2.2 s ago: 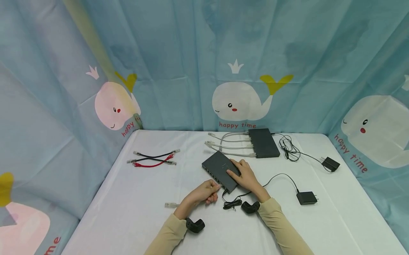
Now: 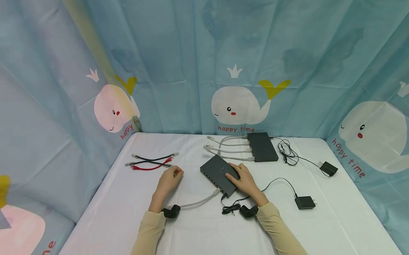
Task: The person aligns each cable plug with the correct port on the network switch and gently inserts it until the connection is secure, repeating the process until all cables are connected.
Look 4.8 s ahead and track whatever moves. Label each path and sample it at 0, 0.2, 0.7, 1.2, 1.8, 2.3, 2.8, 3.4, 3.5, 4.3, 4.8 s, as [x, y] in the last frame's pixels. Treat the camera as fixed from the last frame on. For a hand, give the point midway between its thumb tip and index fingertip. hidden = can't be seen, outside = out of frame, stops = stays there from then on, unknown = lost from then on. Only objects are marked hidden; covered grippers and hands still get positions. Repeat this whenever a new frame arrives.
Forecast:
black network cable: [150, 161] [150, 161] [148, 161] [146, 161] [149, 167] [152, 177] [156, 189] [162, 198] [163, 198] [171, 203] [174, 203]
left hand: [178, 174] [171, 170] [165, 166] [166, 166] [168, 166] [173, 171] [180, 173] [191, 178] [192, 179] [203, 186] [207, 188]

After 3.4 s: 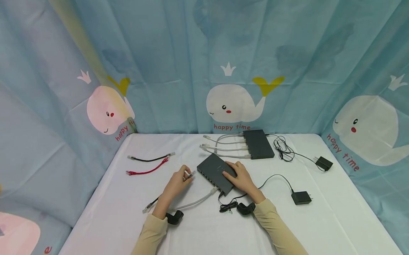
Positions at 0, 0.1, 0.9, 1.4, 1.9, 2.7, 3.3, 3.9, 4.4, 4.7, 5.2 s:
black network cable: [159, 198] [160, 198] [169, 203] [172, 204] [173, 204] [189, 195] [190, 196] [188, 197] stops
left hand: [187, 178] [189, 178] [200, 185] [204, 188] [206, 187] [207, 187] [207, 187] [204, 185] [192, 179] [180, 172] [165, 165]

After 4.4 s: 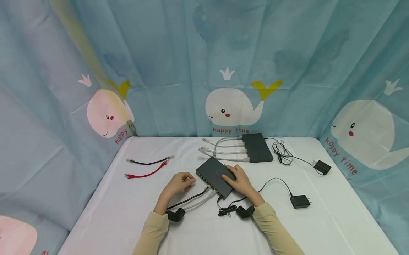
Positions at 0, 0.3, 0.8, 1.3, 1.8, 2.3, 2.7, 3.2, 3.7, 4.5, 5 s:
red network cable: [148, 175] [148, 175] [148, 175] [142, 177] [142, 177] [144, 176] [148, 179] [152, 186] [159, 190] [169, 196] [171, 197]
left hand: [190, 182] [179, 175] [164, 168] [158, 165] [158, 166] [158, 166] [163, 168] [174, 172] [185, 178] [195, 187] [195, 189]

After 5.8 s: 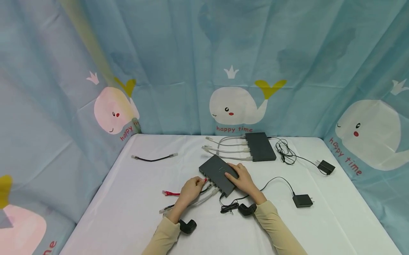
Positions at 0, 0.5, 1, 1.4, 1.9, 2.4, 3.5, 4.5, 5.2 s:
red network cable: [179, 194] [182, 194] [179, 194] [178, 193] [175, 193] [175, 193] [192, 189] [188, 191] [188, 191]
left hand: [200, 185] [201, 184] [201, 183] [201, 182] [200, 182] [201, 182] [198, 181] [173, 164] [161, 154]

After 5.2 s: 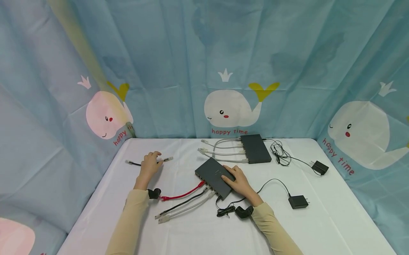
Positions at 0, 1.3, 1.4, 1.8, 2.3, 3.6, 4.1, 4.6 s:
black network cable: [141, 165] [145, 166] [146, 168] [149, 173] [150, 180] [156, 197] [160, 199] [162, 199]
left hand: [156, 158] [162, 159] [162, 159] [167, 162] [171, 165] [186, 180] [191, 183] [192, 182]

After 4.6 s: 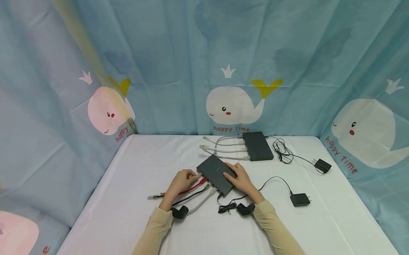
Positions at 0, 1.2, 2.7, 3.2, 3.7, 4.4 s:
black network cable: [164, 196] [181, 190] stops
right hand: [221, 169] [221, 170] [223, 170] [217, 167] [216, 167] [220, 183]

